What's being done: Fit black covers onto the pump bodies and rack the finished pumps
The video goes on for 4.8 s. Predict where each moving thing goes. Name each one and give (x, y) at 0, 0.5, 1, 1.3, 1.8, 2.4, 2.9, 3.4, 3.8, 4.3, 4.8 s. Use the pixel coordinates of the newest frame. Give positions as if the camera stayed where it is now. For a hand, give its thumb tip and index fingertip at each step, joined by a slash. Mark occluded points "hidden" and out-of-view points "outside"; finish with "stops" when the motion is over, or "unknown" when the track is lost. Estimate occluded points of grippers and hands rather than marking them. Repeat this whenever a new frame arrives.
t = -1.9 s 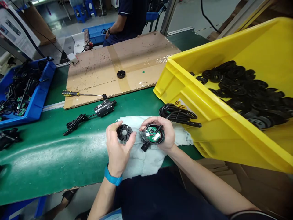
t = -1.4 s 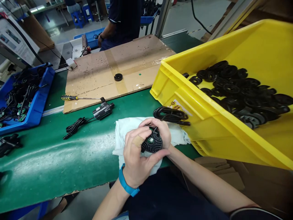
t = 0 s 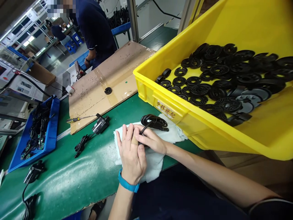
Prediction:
black round pump cover: (142, 140) (141, 139) (140, 139) (139, 148) (141, 149) (136, 140) (137, 138) (135, 133) (131, 127) hidden hidden
black pump body with cord: (140, 141) (141, 143) (139, 143) (136, 144) (139, 149) (138, 147) (137, 144) (137, 140) (135, 138) (119, 109) (116, 110)
left hand: (140, 144)/(138, 127) (141, 139)/(134, 124) (139, 139)/(136, 126) (136, 138)/(132, 126) (136, 138)/(136, 128) (133, 134)/(131, 123) (140, 143)/(133, 124) (140, 139)/(129, 121) (133, 136)/(131, 125) (119, 114)/(120, 104) (107, 116)/(103, 107)
right hand: (135, 136)/(127, 135) (143, 134)/(134, 132) (142, 136)/(135, 133) (140, 144)/(130, 133) (139, 142)/(132, 141) (135, 135)/(128, 133) (136, 140)/(131, 138) (137, 127)/(127, 126) (141, 116)/(125, 117) (121, 105)/(122, 107) (159, 178)/(148, 162)

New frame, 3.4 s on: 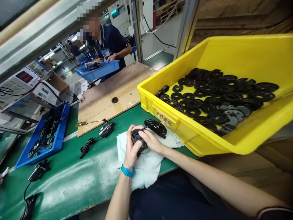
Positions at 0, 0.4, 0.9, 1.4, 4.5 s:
black round pump cover: (137, 136) (134, 130) hidden hidden hidden
black pump body with cord: (140, 141) (138, 140) (124, 116) (120, 117) (120, 117)
left hand: (142, 141)/(133, 126) (136, 138)/(134, 129) (124, 120)/(125, 112) (114, 121)/(110, 113) (195, 91)/(189, 89)
right hand: (139, 130)/(131, 130) (144, 121)/(130, 122) (126, 112)/(127, 114) (155, 165)/(148, 155) unknown

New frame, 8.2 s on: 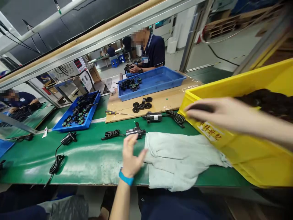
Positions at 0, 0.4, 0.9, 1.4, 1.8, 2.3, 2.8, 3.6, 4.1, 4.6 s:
black pump body with cord: (135, 133) (135, 133) (125, 131) (140, 148) (182, 160) (178, 148) (171, 144) (170, 149) (169, 150) (156, 142)
black round pump cover: (200, 109) (120, 155) (114, 156) stops
left hand: (143, 148)/(135, 135) (125, 155)/(121, 147) (130, 149)/(125, 142) (125, 128)/(140, 127) (181, 135)/(195, 145) (183, 162)/(165, 142) (184, 153)/(167, 140) (171, 164)/(168, 141) (173, 155)/(167, 142) (163, 149)/(169, 144)
right hand: (170, 125)/(169, 126) (126, 151)/(125, 141) (123, 137)/(122, 129) (132, 152)/(134, 137) (162, 160)/(171, 144) (164, 152)/(175, 138) (194, 155)/(190, 138) (182, 146)/(181, 151) (189, 153)/(180, 155) (180, 155)/(192, 163)

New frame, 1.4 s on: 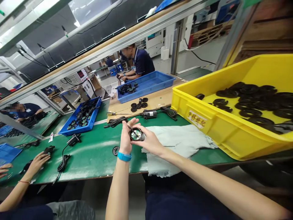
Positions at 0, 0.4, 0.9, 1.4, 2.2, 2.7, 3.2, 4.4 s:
black pump body with cord: (136, 134) (171, 140) (169, 133) (161, 129) (161, 133) (161, 134) (151, 130) (166, 137)
left hand: (124, 120)/(136, 120) (167, 119)/(182, 129) (174, 144)/(159, 132) (173, 135)/(160, 129) (165, 148)/(162, 130) (166, 140)/(160, 130) (158, 137)/(162, 132) (172, 149)/(168, 142)
right hand: (131, 141)/(132, 129) (157, 145)/(164, 132) (159, 140)/(167, 127) (180, 135)/(174, 120) (170, 129)/(171, 134) (176, 133)/(170, 137) (171, 138)/(180, 143) (175, 144)/(180, 150)

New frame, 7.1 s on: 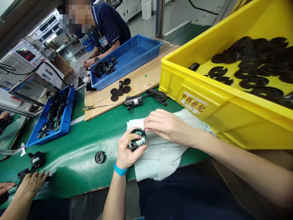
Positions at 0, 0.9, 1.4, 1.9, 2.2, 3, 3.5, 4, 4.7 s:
black round pump cover: (114, 98) (114, 98) (114, 98) (114, 98) (114, 99) (120, 141) (120, 143) (133, 142) (137, 149)
left hand: (146, 146)/(141, 138) (152, 148)/(132, 124) (151, 148)/(139, 129) (113, 104)/(112, 105) (119, 99)/(114, 95) (122, 145)/(117, 133) (124, 146)/(119, 137) (141, 144)/(127, 132) (146, 146)/(130, 142)

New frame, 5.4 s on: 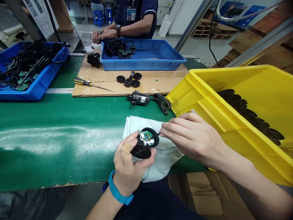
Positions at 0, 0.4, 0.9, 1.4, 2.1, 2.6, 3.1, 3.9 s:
black pump body with cord: (148, 138) (152, 138) (151, 141) (152, 142) (152, 141) (152, 140) (151, 140) (156, 145)
black round pump cover: (141, 151) (150, 142) (153, 138) (153, 139) (151, 137) (151, 136) (150, 135) (155, 141)
left hand: (151, 148)/(140, 140) (161, 152)/(154, 125) (163, 149)/(161, 126) (158, 148)/(159, 126) (155, 144)/(159, 127) (157, 142)/(162, 128) (153, 142)/(158, 129) (148, 137)/(152, 130)
right hand: (166, 132)/(159, 133) (163, 133)/(163, 136) (163, 133)/(163, 136) (164, 133)/(163, 137) (164, 133)/(165, 138) (163, 135)/(165, 140) (161, 123)/(167, 134) (162, 136)/(148, 121)

